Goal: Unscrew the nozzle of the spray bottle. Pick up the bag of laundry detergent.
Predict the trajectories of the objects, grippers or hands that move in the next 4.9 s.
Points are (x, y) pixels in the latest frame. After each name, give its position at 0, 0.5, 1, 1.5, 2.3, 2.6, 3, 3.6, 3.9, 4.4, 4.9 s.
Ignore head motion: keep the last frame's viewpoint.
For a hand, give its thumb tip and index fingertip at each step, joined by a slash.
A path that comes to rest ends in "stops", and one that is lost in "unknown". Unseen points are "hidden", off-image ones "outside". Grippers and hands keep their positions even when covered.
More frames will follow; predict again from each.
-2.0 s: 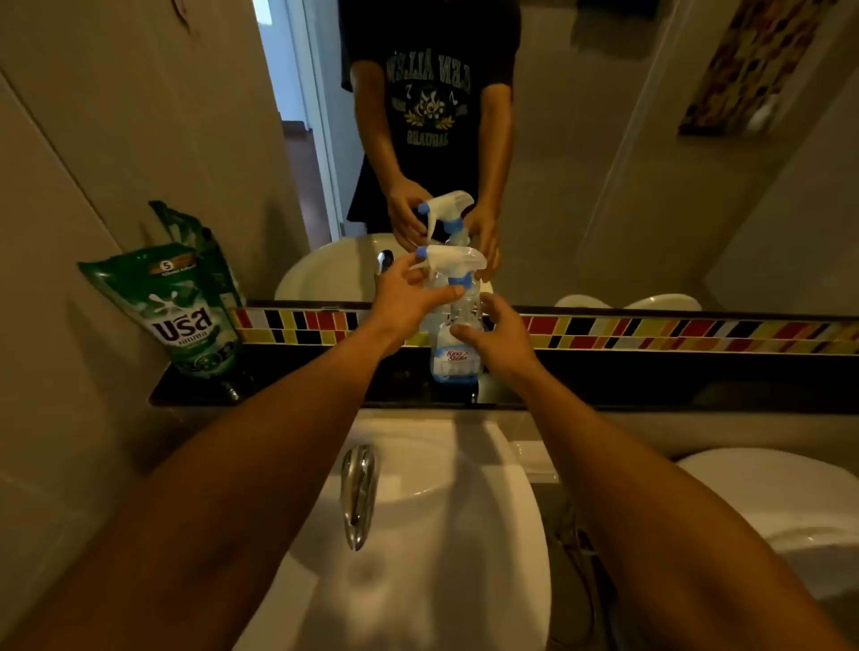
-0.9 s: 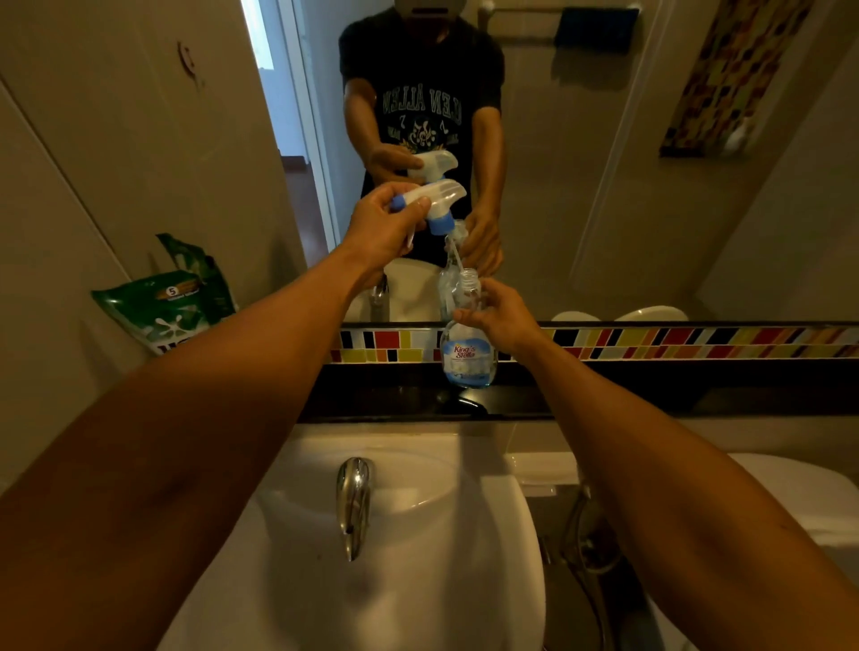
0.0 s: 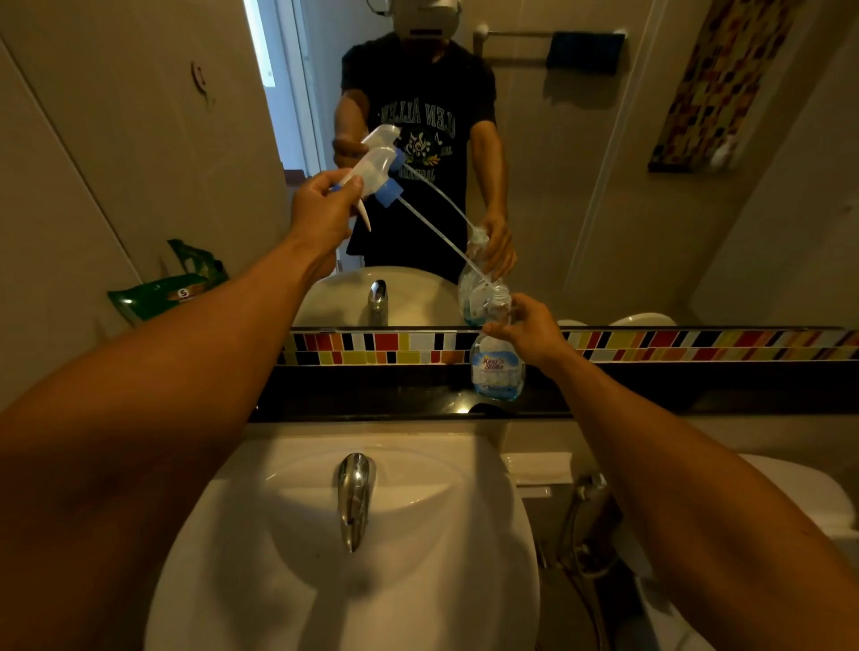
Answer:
clear spray bottle with blue label: (498, 353) (494, 345) (486, 353) (439, 357) (424, 356) (429, 349) stops
white and blue spray nozzle with tube: (373, 172) (341, 239) (339, 302) (358, 353) (358, 379) stops
green laundry detergent pouch: (158, 298) (158, 298) (158, 298) (158, 298) (158, 298) (158, 298) (158, 298) (158, 298) (158, 298) (180, 331) (185, 336)
left hand: (358, 180)/(360, 180) (329, 253)/(342, 257) (333, 312)/(337, 314) (353, 365)/(350, 366) (354, 390)/(350, 391) (357, 387)/(354, 388) (317, 383)/(300, 370) (180, 376)/(155, 352) (175, 364)/(130, 343) (201, 365)/(156, 340) (206, 359)/(168, 333)
right hand: (488, 328)/(493, 304) (494, 318)/(501, 297) (485, 330)/(495, 308) (437, 338)/(442, 318) (435, 363)/(437, 326) (437, 370)/(455, 329) (402, 383)/(404, 363) (270, 362)/(271, 339) (238, 350)/(244, 330) (228, 328)/(224, 330) (238, 330)/(233, 332)

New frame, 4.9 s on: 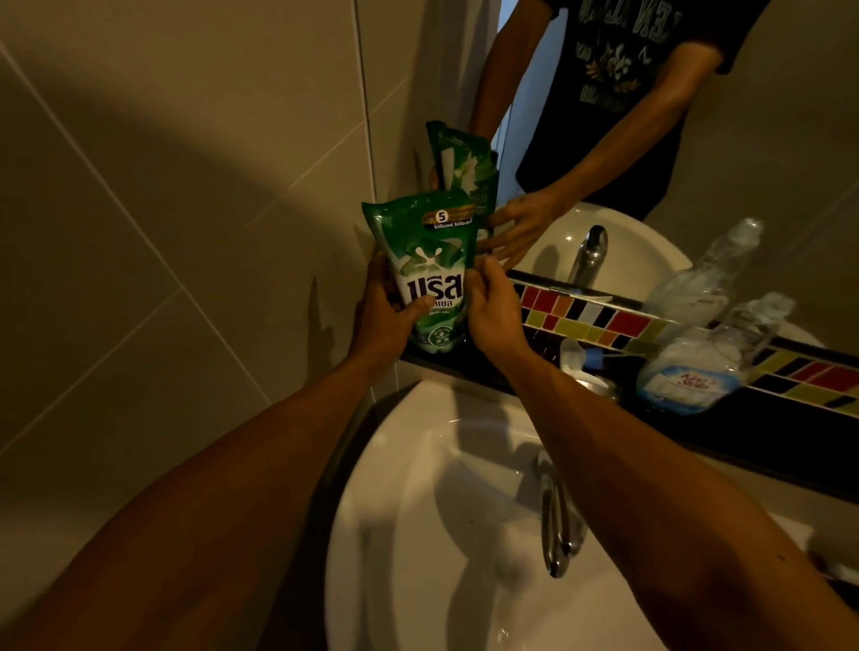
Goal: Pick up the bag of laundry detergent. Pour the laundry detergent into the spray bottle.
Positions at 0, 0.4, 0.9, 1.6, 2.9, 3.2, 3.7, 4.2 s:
green laundry detergent pouch: (429, 273) (513, 254) (688, 275) (752, 366) (728, 346) (730, 342) stops
left hand: (434, 300)/(396, 255) (507, 282)/(473, 223) (670, 282)/(628, 194) (763, 342)/(732, 239) (751, 301)/(727, 217) (760, 298)/(741, 222) (760, 292)/(745, 215) (765, 292)/(747, 210)
right hand: (474, 272)/(465, 271) (543, 302)/(565, 245) (661, 360)/(758, 267) (724, 420)/(807, 343) (719, 381)/(794, 331) (724, 380)/(797, 334) (733, 378)/(814, 329) (733, 372)/(802, 322)

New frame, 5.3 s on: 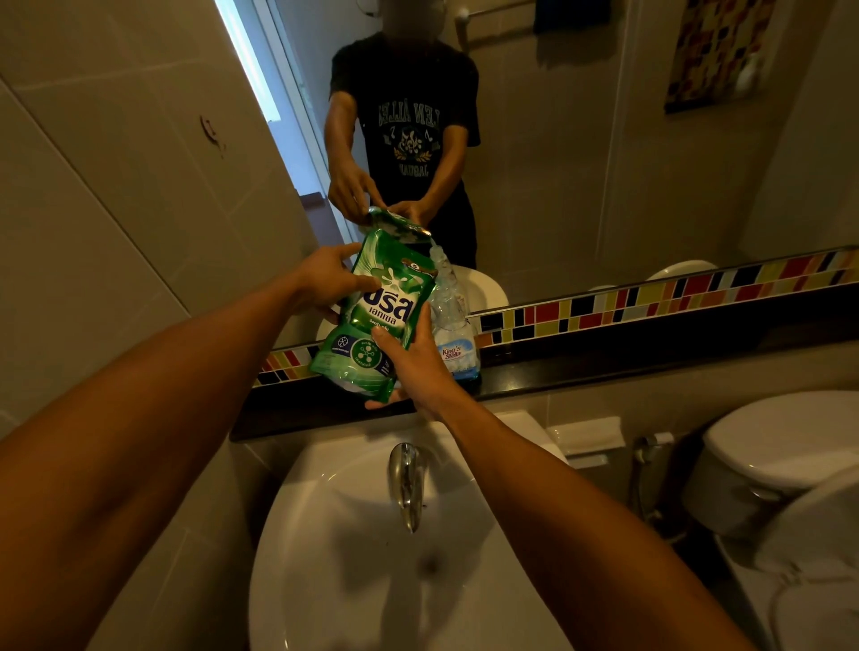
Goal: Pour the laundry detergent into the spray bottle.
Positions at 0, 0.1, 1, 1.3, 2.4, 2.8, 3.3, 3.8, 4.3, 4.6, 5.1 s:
green laundry detergent pouch: (378, 314) (378, 314) (373, 311) (373, 310) (371, 305) (371, 304) (371, 303) (373, 307) (391, 325) (402, 335) (401, 342)
left hand: (377, 284)/(367, 246) (376, 283)/(368, 246) (373, 280)/(362, 239) (375, 277)/(360, 237) (373, 271)/(360, 228) (372, 272)/(359, 228) (372, 272)/(363, 229) (371, 273)/(359, 233) (382, 302)/(371, 266) (388, 323)/(367, 282) (382, 334)/(347, 298)
right hand: (374, 331)/(417, 294) (371, 331)/(415, 294) (367, 329)/(414, 296) (365, 327)/(414, 296) (363, 322)/(407, 290) (363, 323)/(407, 292) (362, 321)/(405, 289) (365, 325)/(407, 290) (382, 347)/(433, 306) (401, 365)/(443, 313) (418, 354)/(425, 338)

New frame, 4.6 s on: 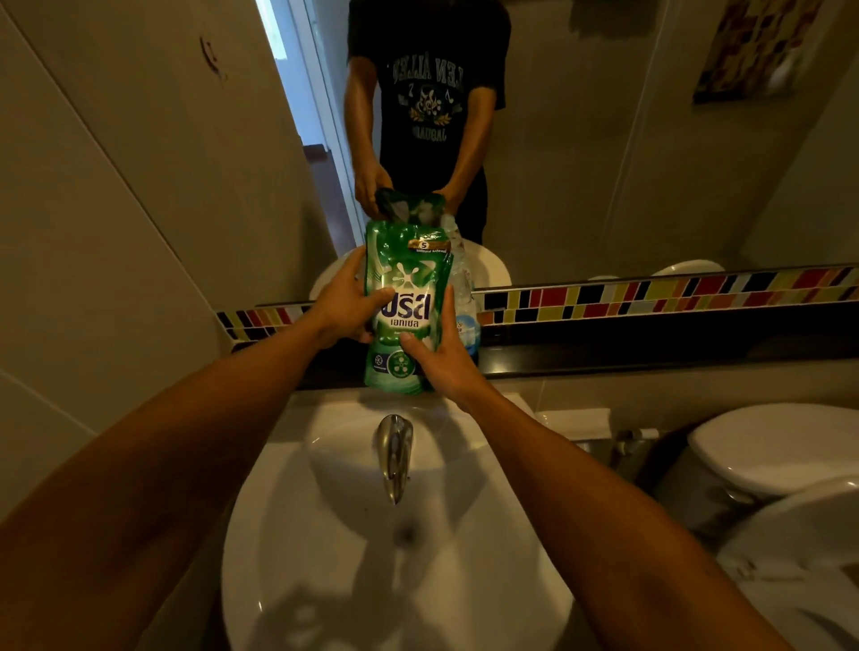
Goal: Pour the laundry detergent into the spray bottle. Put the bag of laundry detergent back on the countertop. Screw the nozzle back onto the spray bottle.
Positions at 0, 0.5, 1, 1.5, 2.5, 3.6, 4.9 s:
clear spray bottle with blue label: (464, 319) (464, 319) (464, 319) (464, 319) (464, 319) (464, 319) (479, 339)
white and blue spray nozzle with tube: hidden hidden hidden (376, 343) (376, 343) (387, 344) (329, 266)
green laundry detergent pouch: (405, 306) (394, 313) (295, 303) (205, 302) (198, 319) (204, 306) (204, 306)
left hand: (393, 292)/(373, 246) (385, 303)/(351, 261) (292, 290)/(256, 257) (211, 301)/(175, 272) (255, 352)/(232, 336) (396, 350)/(387, 335) (340, 270)/(327, 256)
right hand: (402, 338)/(451, 288) (420, 328)/(428, 312) (332, 312)/(346, 285) (255, 307)/(273, 276) (315, 344)/(320, 326) (446, 310)/(477, 279) (455, 312)/(465, 291)

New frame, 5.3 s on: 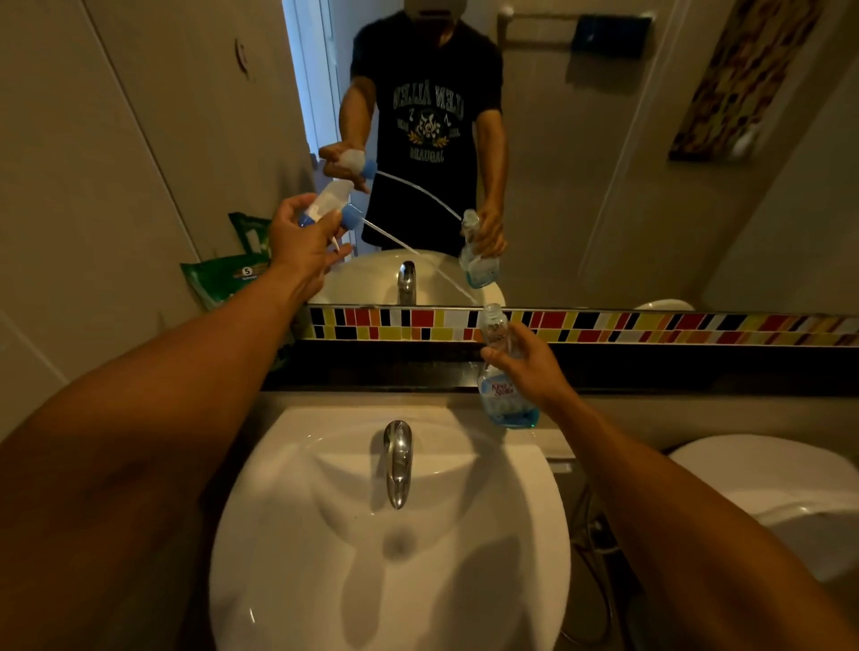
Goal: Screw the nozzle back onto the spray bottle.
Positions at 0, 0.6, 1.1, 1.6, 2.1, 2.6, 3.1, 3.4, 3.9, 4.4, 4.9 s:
clear spray bottle with blue label: (505, 380) (494, 386) (454, 363) (432, 349) (429, 344) (434, 343) stops
white and blue spray nozzle with tube: (331, 204) (349, 201) (405, 232) (408, 228) (407, 225) (410, 219) stops
left hand: (341, 217)/(320, 200) (359, 219)/(340, 194) (405, 247)/(396, 216) (415, 252)/(403, 212) (418, 255)/(400, 207) (425, 244)/(403, 202) (422, 245)/(401, 201) (420, 247)/(403, 200) (427, 234)/(403, 195) stops
right hand: (486, 350)/(495, 324) (463, 356)/(473, 327) (429, 330)/(437, 303) (408, 307)/(416, 281) (402, 299)/(414, 270) (407, 298)/(414, 267) (406, 297)/(414, 269) (410, 299)/(415, 271) (405, 294)/(417, 267) stops

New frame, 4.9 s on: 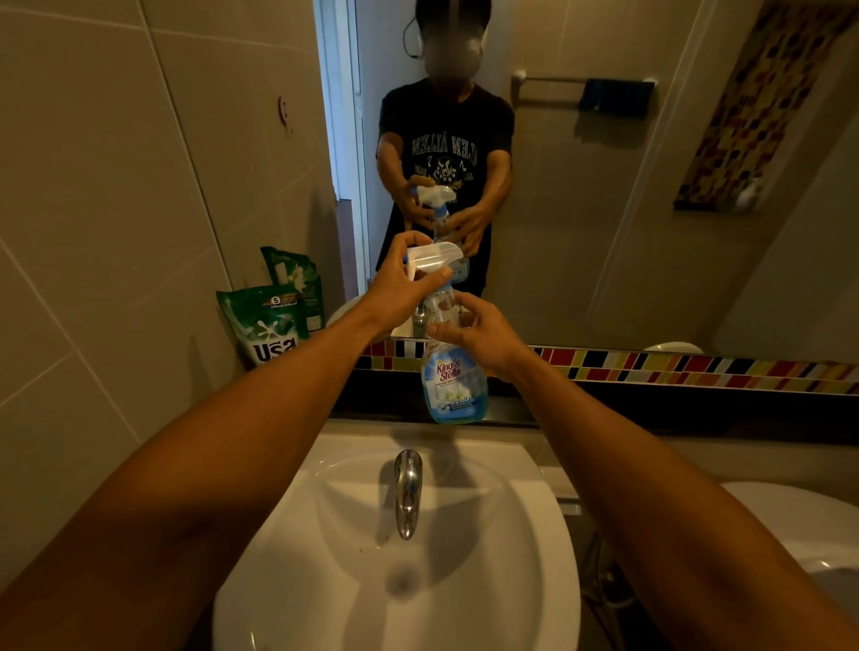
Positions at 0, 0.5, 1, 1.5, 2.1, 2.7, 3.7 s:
clear spray bottle with blue label: (452, 369) (452, 371) (449, 370) (452, 378) (457, 379) (505, 377) (540, 369)
white and blue spray nozzle with tube: (435, 258) (436, 261) (434, 255) (434, 258) (448, 281) (513, 306) (547, 308)
left hand: (446, 273)/(430, 242) (441, 279)/(429, 245) (443, 279)/(428, 240) (443, 281)/(431, 243) (459, 305)/(448, 263) (476, 391)/(461, 364) (530, 379)/(517, 356)
right hand: (429, 329)/(438, 300) (429, 331)/(435, 304) (431, 329)/(434, 306) (435, 336)/(433, 313) (446, 350)/(444, 328) (496, 356)/(502, 333) (540, 351)/(544, 336)

